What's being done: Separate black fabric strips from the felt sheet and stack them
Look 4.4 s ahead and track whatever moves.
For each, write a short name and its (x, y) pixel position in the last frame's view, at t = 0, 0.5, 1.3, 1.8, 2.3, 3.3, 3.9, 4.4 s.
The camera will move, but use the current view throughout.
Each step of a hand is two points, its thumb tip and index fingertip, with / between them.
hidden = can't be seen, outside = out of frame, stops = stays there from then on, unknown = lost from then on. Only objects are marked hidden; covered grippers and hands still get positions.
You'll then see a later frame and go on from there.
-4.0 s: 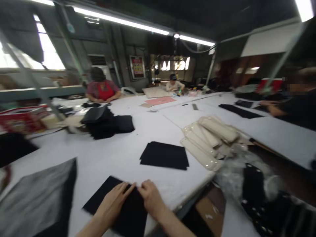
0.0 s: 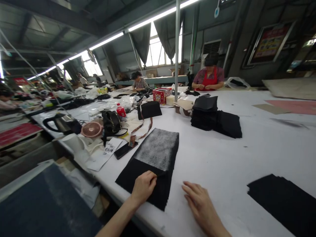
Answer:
black fabric strip: (146, 179) (168, 197) outside (219, 235) (214, 229) (211, 225) (213, 231) (214, 231)
right hand: (189, 195)/(182, 187) (165, 188)/(161, 188) (219, 196)/(220, 205) (213, 193)/(208, 188) (210, 195)/(206, 185) (210, 196)/(204, 185) (209, 190)/(204, 181) (216, 202)/(209, 190)

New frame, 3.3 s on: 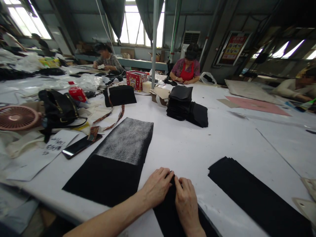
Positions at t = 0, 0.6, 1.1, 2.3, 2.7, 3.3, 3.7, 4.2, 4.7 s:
black fabric strip: (177, 216) (179, 222) (180, 222) (180, 229) (182, 228) (183, 233) (185, 235) (187, 236) outside
left hand: (170, 184)/(176, 175) (168, 180)/(175, 173) (168, 183)/(178, 176) (175, 191)/(185, 186) (179, 196)/(189, 191) (185, 207)/(196, 202) (190, 214)/(201, 208) (195, 226)/(210, 220) (198, 234)/(215, 229)
right hand: (178, 186)/(173, 176) (178, 181)/(174, 172) (183, 191)/(178, 180) (192, 204)/(186, 192) (196, 210)/(190, 197) (205, 223)/(196, 207) (212, 232)/(201, 215) outside/(207, 225) outside/(212, 234)

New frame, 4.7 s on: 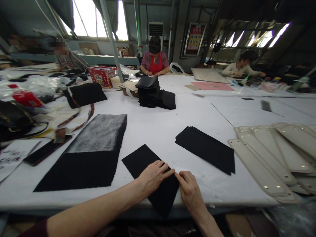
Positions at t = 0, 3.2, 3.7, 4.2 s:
black fabric strip: (154, 178) (157, 125) stops
black fabric strip: (79, 170) (97, 167) (123, 171) (153, 175)
left hand: (165, 177)/(175, 170) (79, 162)/(87, 164) unknown
right hand: (180, 180)/(174, 173) (111, 164)/(104, 165) (106, 166)/(106, 167) (145, 150)/(147, 160)

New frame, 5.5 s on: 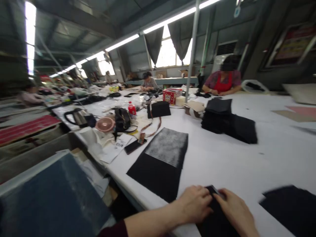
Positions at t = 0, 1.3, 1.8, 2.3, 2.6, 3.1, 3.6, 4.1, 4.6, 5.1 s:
black fabric strip: (217, 219) (228, 220) (224, 216) (230, 222) (230, 226) (235, 236) outside outside outside outside
left hand: (216, 216)/(214, 204) (207, 200)/(216, 192) (206, 200)/(216, 191) (207, 191)/(218, 185) (206, 192)/(218, 187) (207, 197)/(221, 192) (211, 201)/(224, 197) (217, 210)/(231, 207) (223, 219)/(240, 218) (231, 229)/(250, 231)
right hand: (220, 197)/(218, 196) (220, 204)/(213, 190) (219, 203)/(212, 188) (218, 195)/(211, 187) (222, 198)/(215, 186) (235, 216)/(224, 200) (242, 228)/(230, 210) (247, 236)/(234, 216) outside/(243, 228) outside

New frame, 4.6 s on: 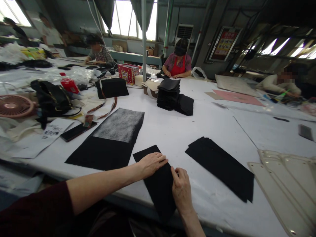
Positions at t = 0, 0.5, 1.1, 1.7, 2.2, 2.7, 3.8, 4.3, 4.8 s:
black fabric strip: (159, 180) (157, 181) (158, 179) (157, 179) (156, 180) (164, 184) (220, 167) stops
black fabric strip: (101, 153) (101, 153) (101, 153) (101, 153) (101, 153) (101, 153) (104, 152) (123, 161) (144, 171)
left hand: (159, 166)/(169, 162) (163, 170)/(174, 167) (167, 178)/(179, 175) (171, 183)/(185, 182) (169, 181)/(182, 179) (164, 165)/(166, 166) (117, 149)/(118, 152) unknown
right hand: (176, 176)/(170, 167) (180, 181)/(174, 172) (186, 189)/(179, 180) (188, 195)/(182, 184) (193, 203)/(186, 188) (190, 182)/(186, 171) (157, 158)/(153, 153) (128, 154)/(122, 153) (144, 140)/(138, 148)

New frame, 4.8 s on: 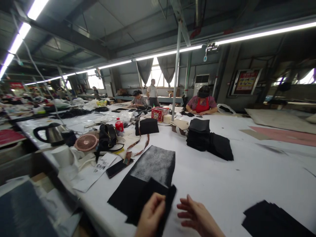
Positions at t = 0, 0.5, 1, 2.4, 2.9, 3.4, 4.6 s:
right hand: (187, 195)/(178, 203) (216, 226)/(215, 231) (215, 229)/(209, 217) (213, 233)/(205, 215) (212, 230)/(205, 215) (216, 236)/(208, 220) outside/(219, 230)

